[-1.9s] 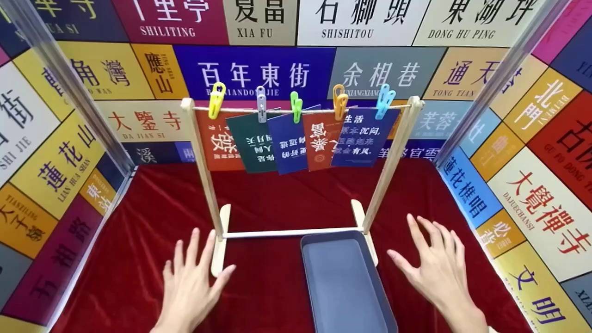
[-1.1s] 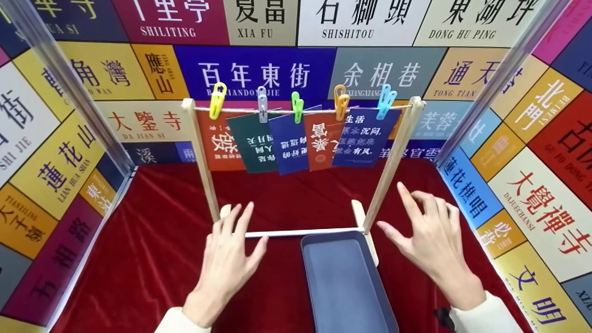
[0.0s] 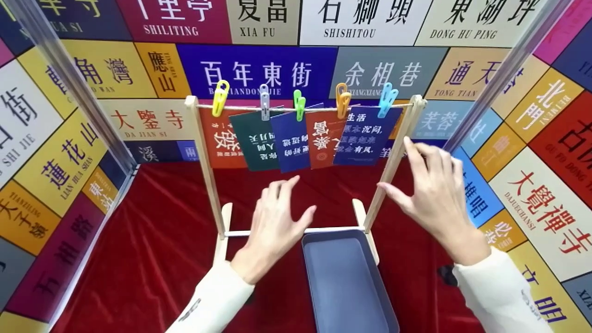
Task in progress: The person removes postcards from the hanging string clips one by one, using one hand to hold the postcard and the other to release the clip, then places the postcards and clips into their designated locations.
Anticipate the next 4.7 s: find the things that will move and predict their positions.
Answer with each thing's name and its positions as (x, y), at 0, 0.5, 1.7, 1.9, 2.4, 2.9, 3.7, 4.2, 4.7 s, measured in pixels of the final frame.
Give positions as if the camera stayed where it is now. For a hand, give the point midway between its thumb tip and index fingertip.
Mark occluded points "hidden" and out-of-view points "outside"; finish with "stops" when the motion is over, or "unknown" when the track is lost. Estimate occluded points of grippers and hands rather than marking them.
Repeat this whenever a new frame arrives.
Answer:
blue postcard with white text: (364, 135) (364, 135) (364, 135) (364, 135) (364, 135) (366, 134) (366, 139) (364, 145) (361, 152)
left hand: (311, 188) (325, 175) (340, 151) (342, 146) (348, 143) (350, 143) (350, 146) (348, 153) (343, 161)
right hand: (396, 157) (399, 138) (392, 93) (389, 87) (386, 84) (384, 90) (391, 87) stops

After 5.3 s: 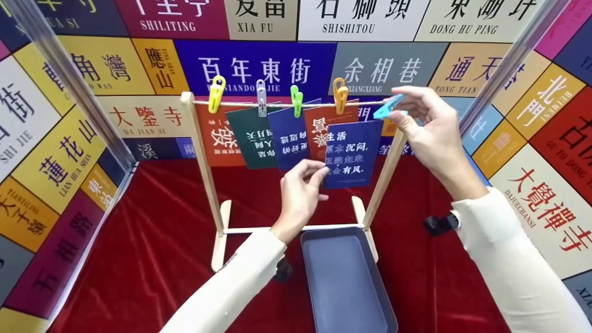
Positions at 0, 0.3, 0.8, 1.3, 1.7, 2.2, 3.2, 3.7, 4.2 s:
blue postcard with white text: (352, 154) (346, 159) (333, 160) (328, 171) (317, 175) (308, 186) (294, 211) (284, 222) (277, 232)
light blue clothespin: (388, 107) (387, 116) (386, 121) (377, 135) (370, 146) (360, 166) (361, 191) (358, 205) (356, 217)
left hand: (335, 164) (329, 168) (317, 171) (312, 181) (301, 186) (292, 196) (280, 221) (272, 231) (267, 241)
right hand: (395, 98) (397, 104) (396, 114) (389, 126) (385, 140) (373, 159) (374, 186) (371, 199) (368, 210)

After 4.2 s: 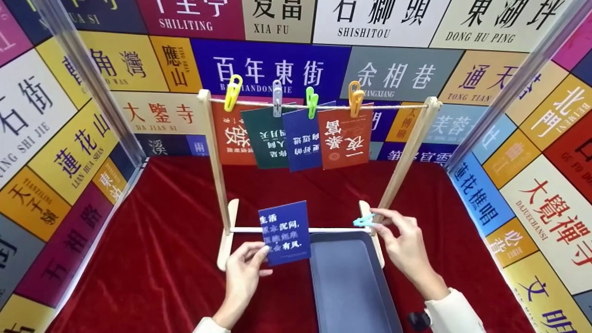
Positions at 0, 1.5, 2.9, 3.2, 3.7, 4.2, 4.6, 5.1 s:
blue postcard with white text: (285, 233) (269, 264) (269, 270) (270, 271) (270, 272) (274, 277) stops
light blue clothespin: (364, 221) (345, 246) (337, 253) stops
left hand: (274, 241) (262, 268) (260, 269) (261, 269) (260, 269) (261, 272) (263, 273) (270, 264)
right hand: (377, 214) (358, 241) (346, 248) (347, 248) (346, 249) (351, 254) stops

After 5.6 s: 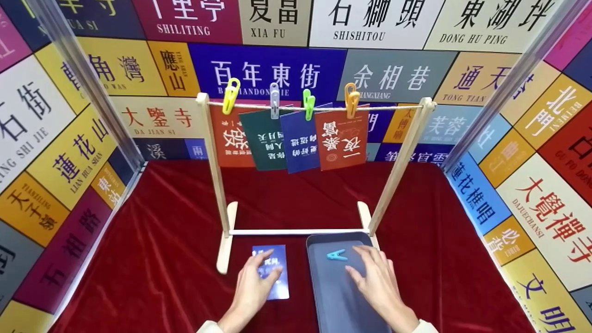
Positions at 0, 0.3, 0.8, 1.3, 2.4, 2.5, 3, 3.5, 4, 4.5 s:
left hand: (284, 256) (293, 249) (301, 232) (312, 214) (321, 184) (323, 181) (328, 172) (332, 162) (334, 157) (328, 150)
right hand: (356, 253) (356, 248) (361, 235) (362, 215) (363, 180) (363, 177) (365, 154) (363, 138) (362, 119) (357, 95)

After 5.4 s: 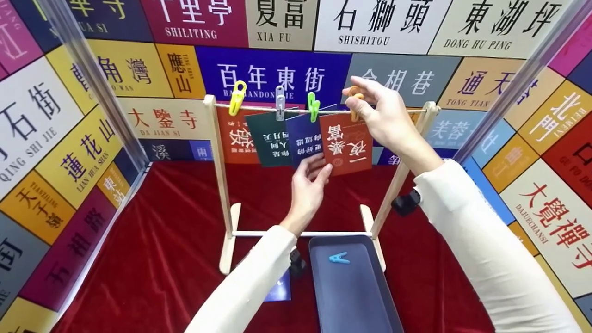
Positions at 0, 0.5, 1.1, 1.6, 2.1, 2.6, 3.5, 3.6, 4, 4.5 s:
red postcard with white characters: (347, 143) (349, 147) (346, 154) (345, 161) (342, 170) (334, 177) (324, 194) (317, 194) (300, 204) (294, 216)
orange clothespin: (356, 105) (357, 107) (357, 107) (363, 100) (371, 97) (374, 110) (367, 146) (365, 150) (352, 175) (346, 196)
left hand: (334, 156) (338, 162) (336, 167) (333, 176) (328, 184) (319, 191) (308, 207) (303, 208) (287, 217) (281, 230)
right hand: (354, 84) (353, 90) (357, 90) (366, 81) (380, 81) (383, 98) (380, 138) (378, 142) (366, 168) (358, 188)

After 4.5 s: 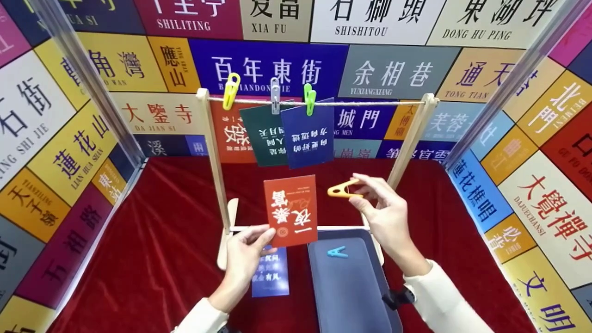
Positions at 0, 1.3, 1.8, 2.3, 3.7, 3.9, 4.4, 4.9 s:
red postcard with white characters: (291, 211) (284, 235) (281, 240) (276, 245) (272, 262) (270, 263) (265, 265) (265, 266)
orange clothespin: (343, 190) (339, 218) (341, 222) (337, 234) (341, 252) (340, 256) (338, 264) (338, 265)
left hand: (278, 225) (274, 247) (271, 251) (267, 257) (263, 268) (262, 269) (258, 272) (256, 270)
right hand: (356, 182) (353, 212) (353, 216) (350, 229) (352, 245) (351, 249) (349, 256) (349, 257)

